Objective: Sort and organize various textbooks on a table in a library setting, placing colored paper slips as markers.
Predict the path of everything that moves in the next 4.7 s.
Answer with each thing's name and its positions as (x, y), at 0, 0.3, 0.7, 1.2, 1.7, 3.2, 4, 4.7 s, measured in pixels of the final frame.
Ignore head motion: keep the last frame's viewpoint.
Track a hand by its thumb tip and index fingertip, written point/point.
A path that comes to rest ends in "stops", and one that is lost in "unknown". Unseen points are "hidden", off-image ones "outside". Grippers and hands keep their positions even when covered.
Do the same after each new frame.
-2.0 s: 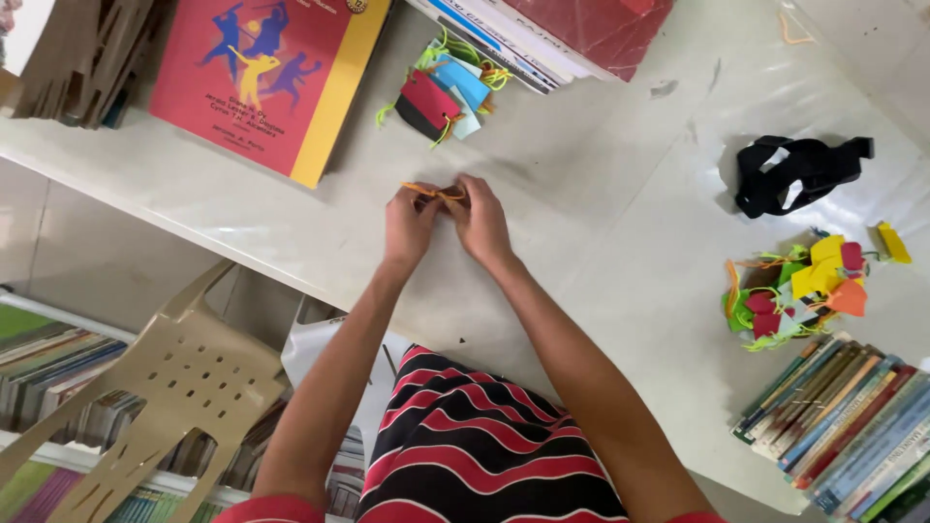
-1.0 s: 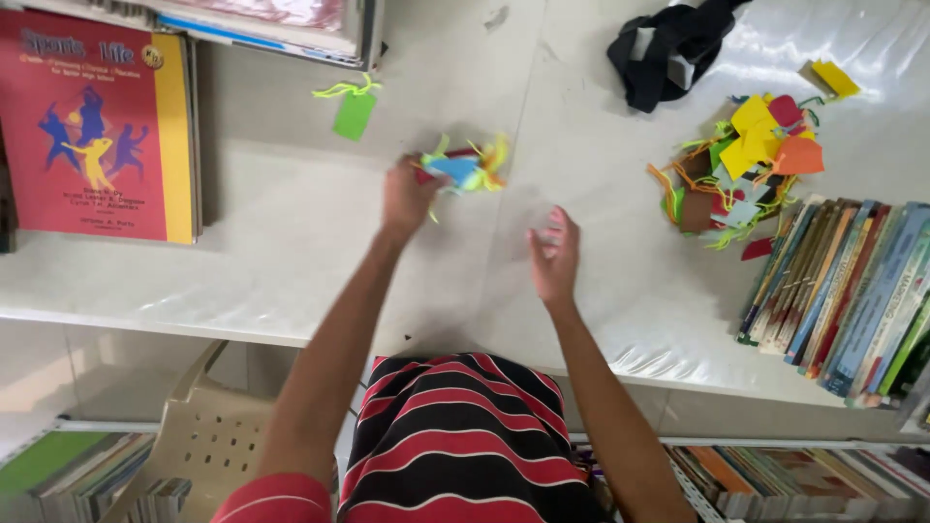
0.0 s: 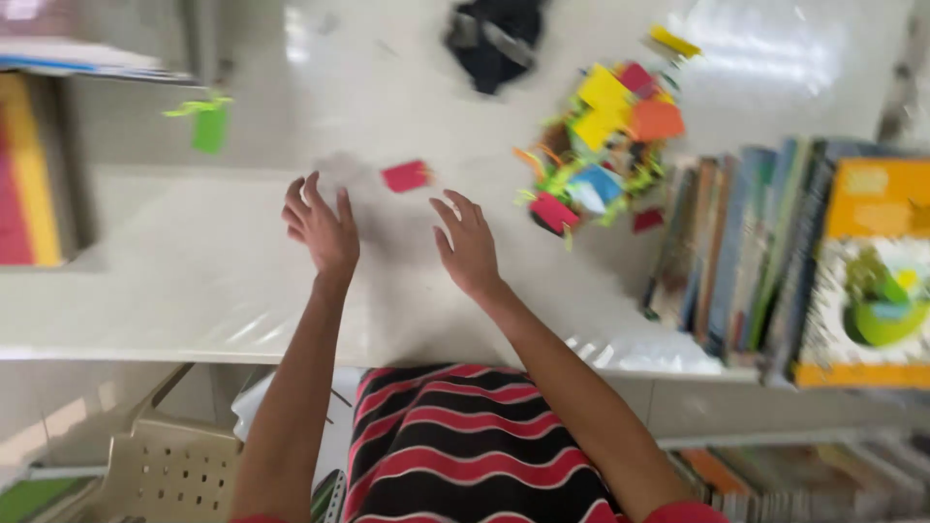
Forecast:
red paper tag: (405, 176) (392, 173) (437, 158) (556, 166) stops
green paper tag: (209, 128) (209, 128) (229, 109) (317, 134) (408, 185) hidden hidden hidden
biology textbook with pink flower cover: outside outside outside outside hidden outside outside (286, 226)
left hand: (349, 193)/(319, 172) (232, 204)/(203, 190) (243, 130)/(199, 107) (298, 131)/(289, 122) (389, 177)/(388, 168) outside outside (244, 289)/(218, 255)
right hand: (439, 227)/(442, 195) (401, 181)/(409, 156) (445, 167)/(450, 166) (554, 217)/(593, 209) (553, 312)/(573, 289) (161, 17)/outside (159, 33)/(186, 31) (340, 296)/(349, 254)

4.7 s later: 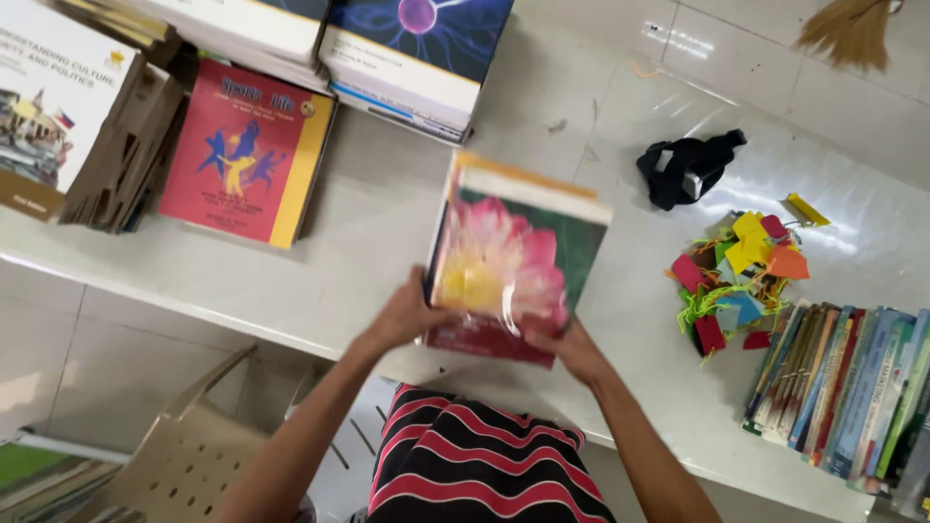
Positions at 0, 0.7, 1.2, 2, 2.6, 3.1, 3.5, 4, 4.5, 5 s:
red paper tag: (687, 272) (687, 272) (687, 272) (687, 272) (687, 272) (688, 249) hidden hidden hidden hidden
large pile of colored paper tags: (738, 276) (738, 276) (738, 276) (738, 276) (738, 276) (737, 255) (711, 247) (762, 195) stops
biology textbook with pink flower cover: (511, 269) (538, 384) (582, 418) (593, 408) (688, 432) (716, 413) (716, 413) (689, 438) (670, 341) (693, 344)
General Physics 2 textbook: (526, 174) (551, 345) stops
left hand: (460, 311)/(427, 277) (511, 347)/(481, 311) (558, 420)/(565, 380) (550, 368)/(543, 352) (654, 386)/(656, 369) (706, 320)/(720, 268) unknown
right hand: (527, 335)/(530, 301) (566, 397)/(576, 367) (595, 425)/(612, 398) (608, 423)/(619, 408) (687, 442)/(727, 435) (708, 294)/(747, 298) (719, 250)/(752, 247) (675, 463)/(710, 465) (685, 366)/(721, 362) (692, 393)/(717, 378)

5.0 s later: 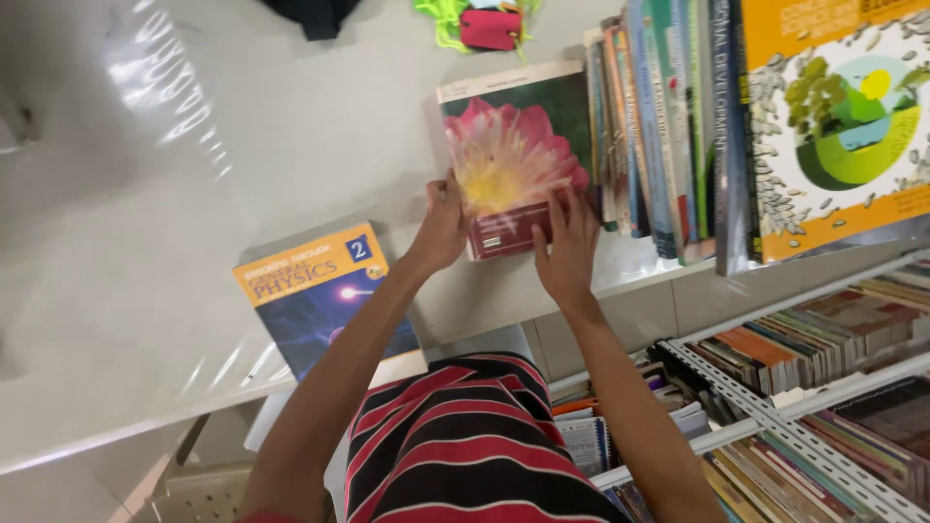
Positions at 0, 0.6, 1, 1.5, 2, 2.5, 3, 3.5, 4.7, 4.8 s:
biology textbook with pink flower cover: (517, 160) (486, 118) stops
General Physics 2 textbook: (325, 308) (324, 309) (355, 299) (565, 143) (550, 115) (529, 121) (521, 122) stops
General Physics 2 textbook: hidden hidden hidden hidden hidden hidden hidden hidden outside (67, 368)
black paper tag with orange string: hidden hidden hidden hidden hidden hidden hidden hidden (10, 134) (83, 189)
left hand: (464, 214)/(447, 164) (306, 327)/(267, 321) (325, 346)/(310, 317) (509, 187)/(477, 152) (522, 195)/(470, 153) (159, 197)/(107, 192) outside outside (101, 348)/(109, 304) (163, 381)/(165, 327)
right hand: (535, 227)/(552, 191) (375, 311)/(400, 282) (410, 279)/(412, 278) (610, 173)/(649, 131) (561, 190)/(577, 139) (426, 167)/(442, 118) outside outside (282, 252)/(291, 260) (313, 286)/(325, 283)

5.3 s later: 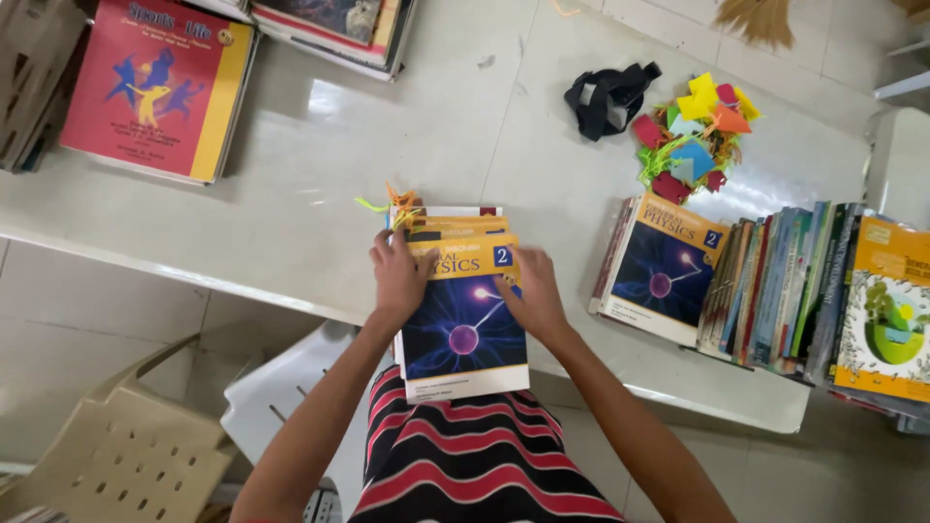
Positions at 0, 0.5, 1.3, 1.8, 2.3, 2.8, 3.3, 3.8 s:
General Physics 2 textbook: (461, 320) (465, 302) (491, 286) (491, 286) (473, 295) (463, 307) (518, 365) (629, 350)
black paper tag with orange string: (423, 235) (438, 219) (573, 198) (699, 176) stops
left hand: (436, 253)/(398, 225) (454, 243)/(423, 210) (562, 200)/(557, 194) (629, 202)/(633, 194) (418, 222)/(416, 218) (433, 278)/(414, 234) (469, 372)/(485, 333) (590, 355)/(593, 330)
right hand: (497, 280)/(510, 246) (448, 219)/(454, 214) (597, 190)/(598, 190) (690, 199)/(721, 188) (460, 240)/(463, 223) (479, 262)/(482, 243) (539, 382)/(555, 364) (654, 367)/(666, 363)

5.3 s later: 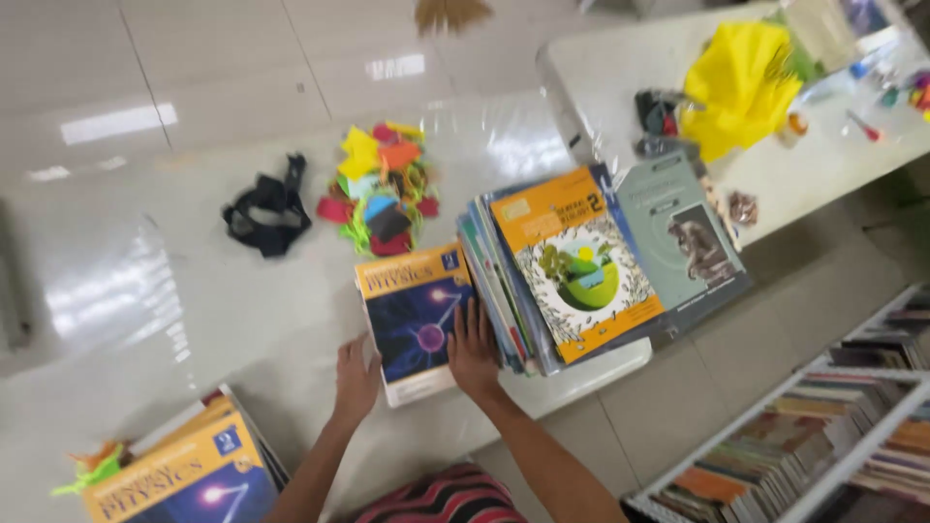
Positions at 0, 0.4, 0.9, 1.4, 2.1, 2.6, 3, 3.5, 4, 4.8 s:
General Physics 2 textbook: (421, 323) (436, 308) stops
General Physics 2 textbook: (189, 487) (193, 476) outside outside outside (138, 507) (138, 507) (138, 507) outside (314, 446)
green paper tag: (99, 471) hidden hidden hidden (99, 402) (248, 376) (375, 230) (362, 218) stops
left hand: (378, 355)/(364, 332) (161, 423)/(130, 403) (118, 434)/(93, 409) (109, 404)/(110, 402) (99, 396)/(92, 396) (243, 360)/(242, 349) (341, 282)/(339, 272) (187, 375)/(154, 358) outside (262, 453)/(235, 418)
right hand: (451, 334)/(464, 305) (278, 392)/(281, 357) (152, 449)/(152, 420) (152, 440)/(152, 425) (152, 442)/(148, 424) (253, 368)/(256, 367) (383, 237)/(379, 239) (259, 487)/(248, 457) (203, 484)/(221, 454) (372, 417)/(381, 418)

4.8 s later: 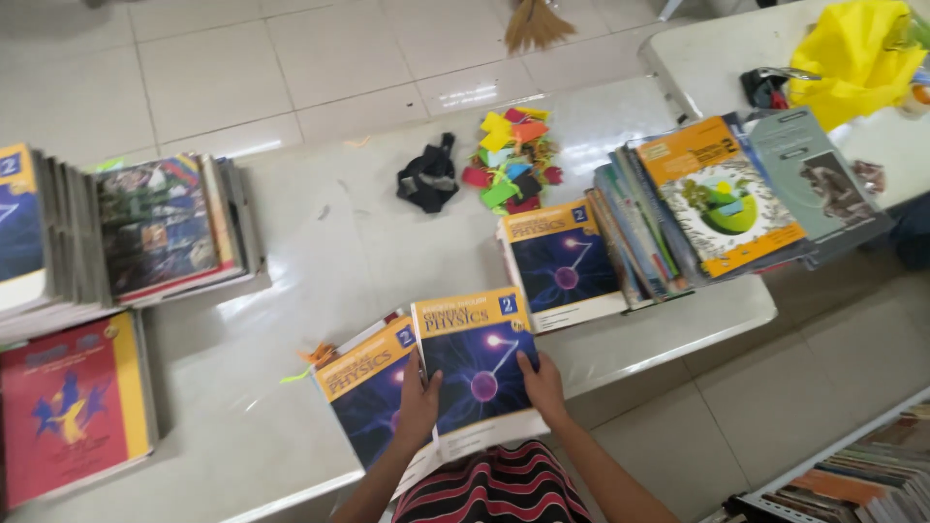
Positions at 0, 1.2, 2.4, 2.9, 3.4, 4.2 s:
General Physics 2 textbook: (478, 372) (558, 249) (536, 249) stops
General Physics 2 textbook: (372, 400) (372, 400) (359, 413) (356, 410) (367, 390) (371, 402)
brown paper tag with orange string: hidden hidden (299, 354) (361, 315) (506, 179) (488, 181)
left hand: (439, 374)/(417, 345) (534, 309)/(513, 287) (295, 358)/(296, 355) (319, 333)/(313, 321) (441, 293)/(443, 287) (347, 407)/(293, 404)
right hand: (519, 353)/(523, 358) (574, 315)/(584, 271) (314, 364)/(316, 347) (374, 308)/(376, 306) (510, 191)/(516, 191) (434, 391)/(429, 385)

